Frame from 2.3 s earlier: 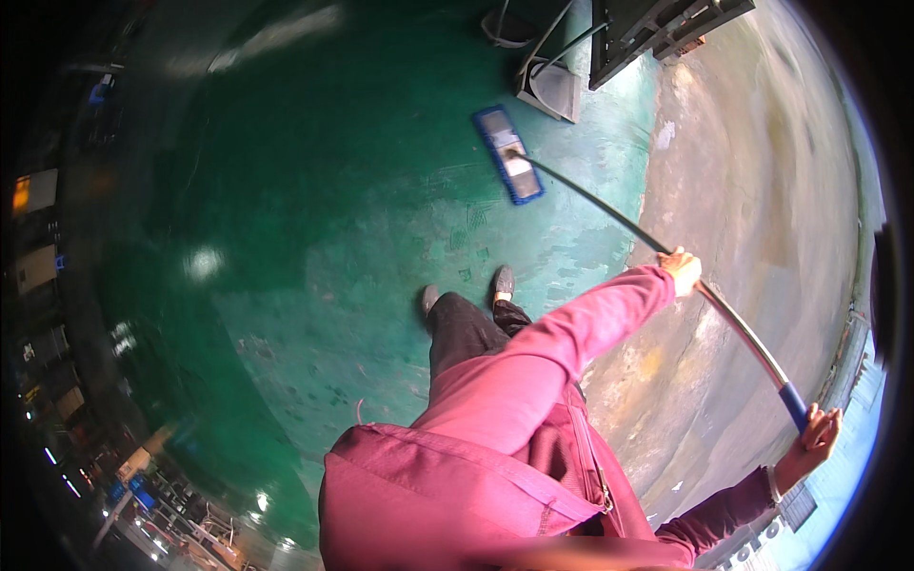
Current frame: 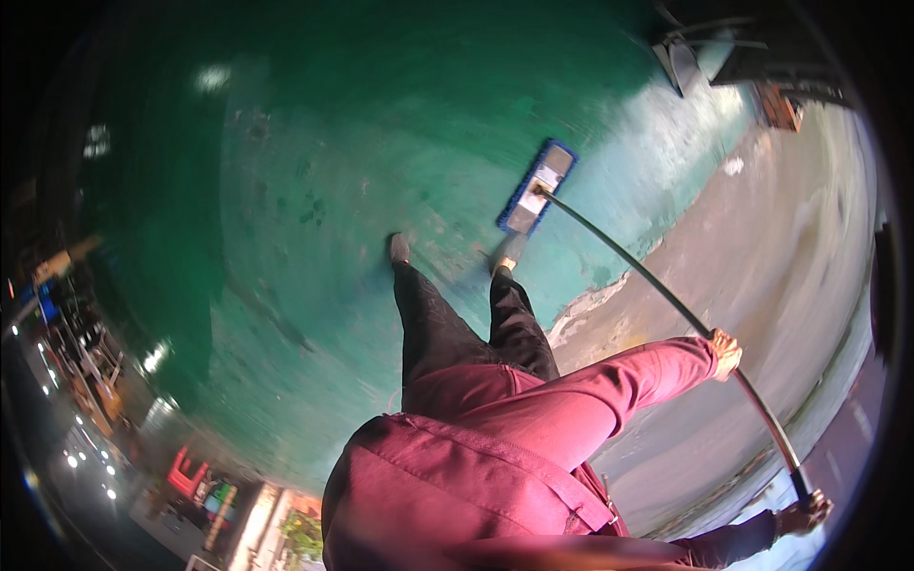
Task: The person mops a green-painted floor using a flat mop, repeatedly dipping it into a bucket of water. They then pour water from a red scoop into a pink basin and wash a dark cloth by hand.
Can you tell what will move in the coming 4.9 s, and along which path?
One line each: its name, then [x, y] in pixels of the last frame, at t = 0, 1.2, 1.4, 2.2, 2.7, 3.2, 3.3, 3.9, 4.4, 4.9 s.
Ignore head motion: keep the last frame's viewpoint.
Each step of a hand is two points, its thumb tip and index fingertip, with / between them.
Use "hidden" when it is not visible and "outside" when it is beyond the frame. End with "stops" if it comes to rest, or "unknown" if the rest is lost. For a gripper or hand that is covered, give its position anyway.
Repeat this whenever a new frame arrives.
blue flat mop with metal handle: [538, 188] [244, 173] [340, 189] [171, 102] [184, 148] [243, 192] [212, 183] [155, 187] [280, 282] [180, 282]
left hand: [721, 374]/[727, 360] [421, 274]/[419, 272] [513, 397]/[512, 381] [265, 136]/[268, 131] [319, 224]/[320, 220] [408, 369]/[411, 357] [360, 324]/[359, 317] [264, 230]/[265, 227] [471, 445]/[473, 437] [316, 337]/[317, 335]

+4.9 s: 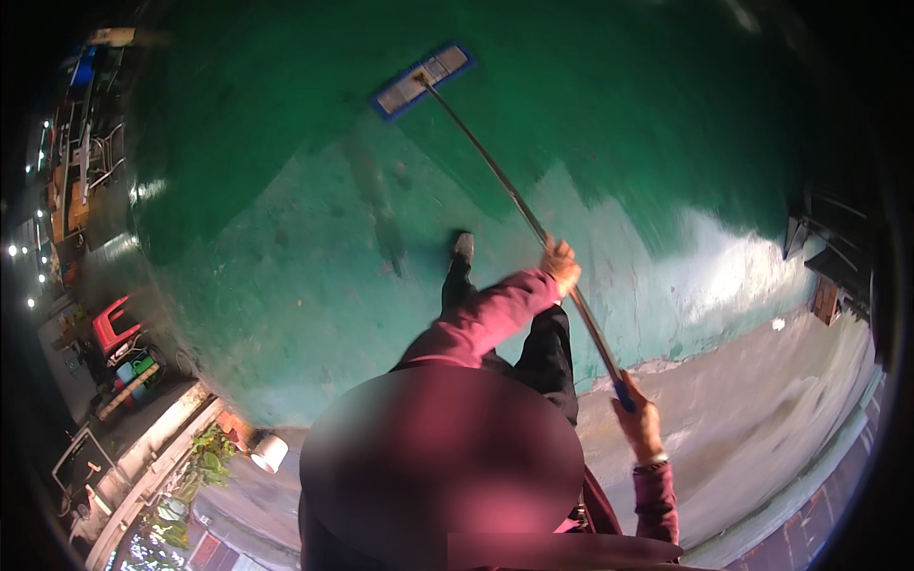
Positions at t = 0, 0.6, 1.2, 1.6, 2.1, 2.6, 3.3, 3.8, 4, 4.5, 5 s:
blue flat mop with metal handle: [423, 80] [325, 93] [420, 284] [305, 207] [264, 190] [367, 260] [197, 233] [272, 293] [323, 329] [253, 300] [157, 301]
left hand: [569, 277]/[565, 276] [420, 197]/[425, 179] [495, 495]/[501, 491] [427, 371]/[430, 367] [368, 286]/[367, 272] [481, 489]/[486, 480] [273, 275]/[273, 266] [418, 426]/[418, 421] [437, 499]/[442, 492] [381, 424]/[382, 421] [209, 294]/[211, 293]
right hand: [615, 401]/[627, 369] [452, 340]/[465, 308] outside [442, 479]/[449, 482] [389, 402]/[402, 386] [519, 561]/[529, 558] [283, 369]/[295, 356] [442, 520]/[448, 524] outside [432, 524]/[441, 534] [213, 357]/[210, 346]

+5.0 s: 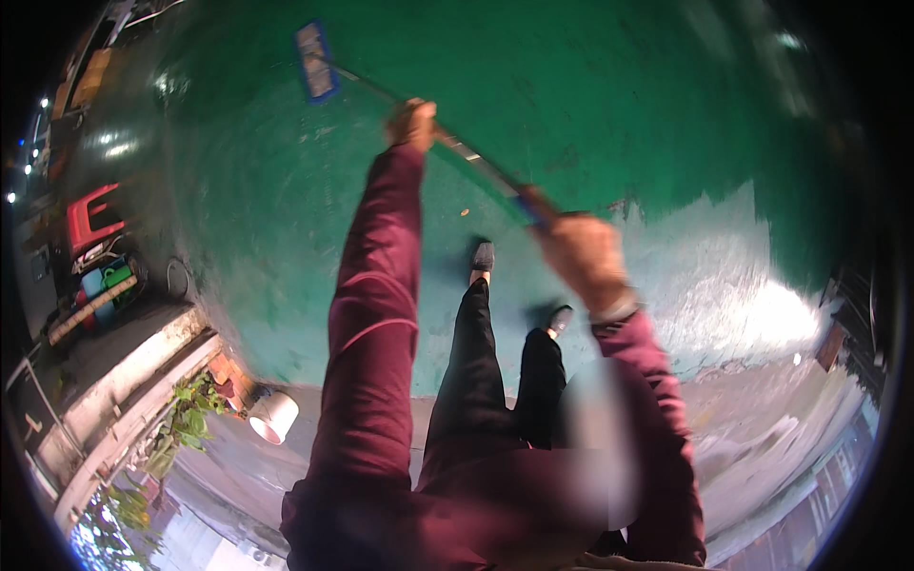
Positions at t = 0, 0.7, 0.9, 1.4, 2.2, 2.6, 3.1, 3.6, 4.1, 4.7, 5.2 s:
blue flat mop with metal handle: [316, 60] [504, 208] [519, 216] [231, 134] [269, 174] [332, 187] [151, 177] [121, 256] [187, 233] [206, 186] [110, 218]
left hand: [432, 114]/[429, 117] [654, 459]/[658, 449] [652, 484]/[659, 475] [411, 187]/[409, 187] [491, 349]/[482, 347] [470, 446]/[462, 440] [237, 199]/[237, 197] [189, 248]/[188, 249] [318, 324]/[321, 318] [273, 360]/[276, 358] [167, 217]/[167, 212]
right hand: [534, 229]/[536, 198] [710, 552]/[711, 547] outside [540, 289]/[554, 271] [456, 563]/[481, 554] outside [200, 279]/[202, 250] [159, 299]/[159, 280] [251, 491]/[250, 473] [266, 481]/[277, 477] [152, 271]/[153, 254]

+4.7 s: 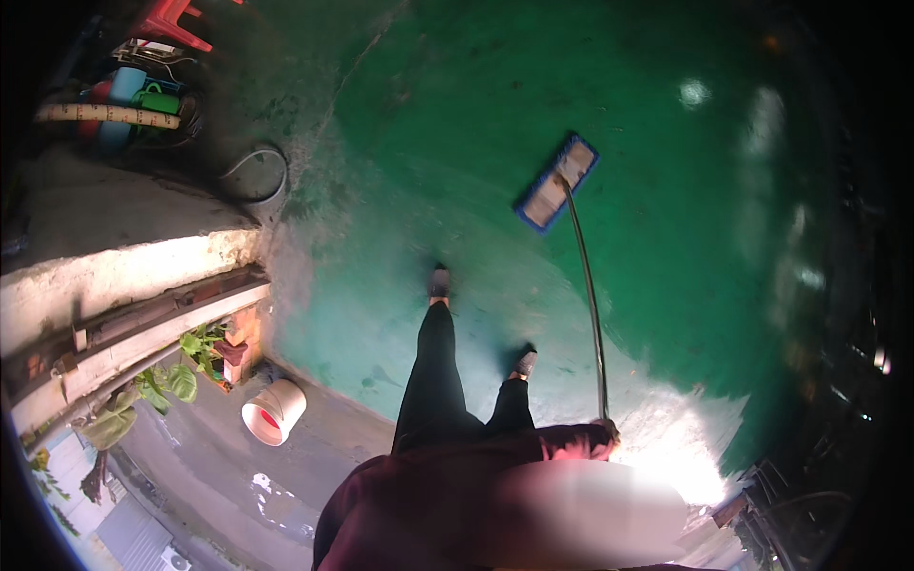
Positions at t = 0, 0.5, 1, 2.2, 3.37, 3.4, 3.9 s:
blue flat mop with metal handle: [558, 181] [361, 23] [358, 129] [299, 231] [613, 438] [604, 435] [374, 409]
left hand: [600, 447]/[601, 445] [459, 138]/[465, 133] [507, 295]/[510, 286] [371, 312]/[376, 311] [619, 541]/[626, 537] [619, 543]/[625, 538] [495, 451]/[496, 438]
right hand: [602, 562]/[607, 555] [478, 227]/[490, 199] [551, 403]/[553, 380] [433, 447]/[441, 439] outside outside [575, 545]/[572, 548]

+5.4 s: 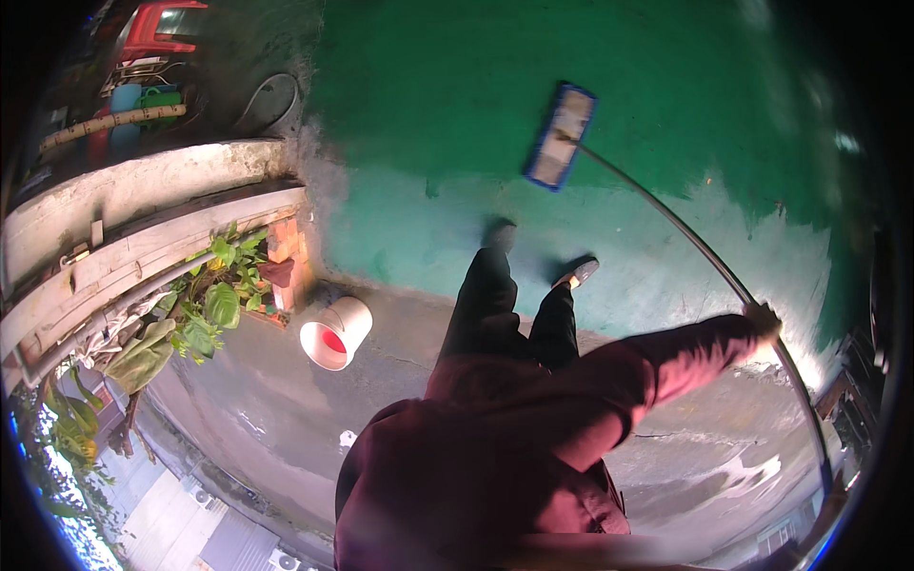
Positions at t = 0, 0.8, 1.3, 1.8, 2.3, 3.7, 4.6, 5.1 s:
blue flat mop with metal handle: [561, 136] [497, 191] [808, 320] [803, 361] [787, 343] [852, 349] [872, 359] [875, 340]
left hand: [766, 339]/[764, 334] [537, 237]/[534, 232] [767, 387]/[770, 385] [783, 383]/[786, 377] [743, 313]/[746, 311] [825, 359]/[826, 354] [841, 357]/[842, 357] [855, 360]/[855, 362]
right hand: [816, 482]/[816, 483] [684, 335]/[682, 332] [772, 519]/[767, 524] [811, 502]/[801, 511] [817, 467]/[803, 471] unknown

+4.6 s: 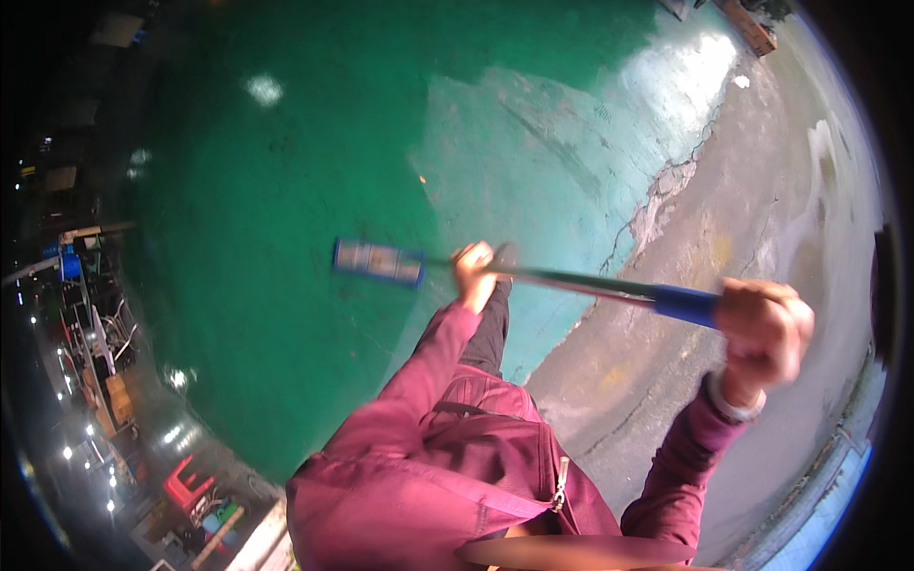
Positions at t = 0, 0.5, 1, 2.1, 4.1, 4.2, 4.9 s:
blue flat mop with metal handle: [380, 263] [504, 37] [479, 160] outside [599, 70] [589, 109] [536, 359]
left hand: [492, 257]/[482, 265] [606, 72]/[610, 72] [579, 112]/[567, 115] [704, 38]/[704, 35] [733, 27]/[727, 25] [730, 46]/[723, 47] [599, 246]/[594, 245]
right hand: [753, 314]/[752, 344] [817, 134]/[814, 166] outside unknown

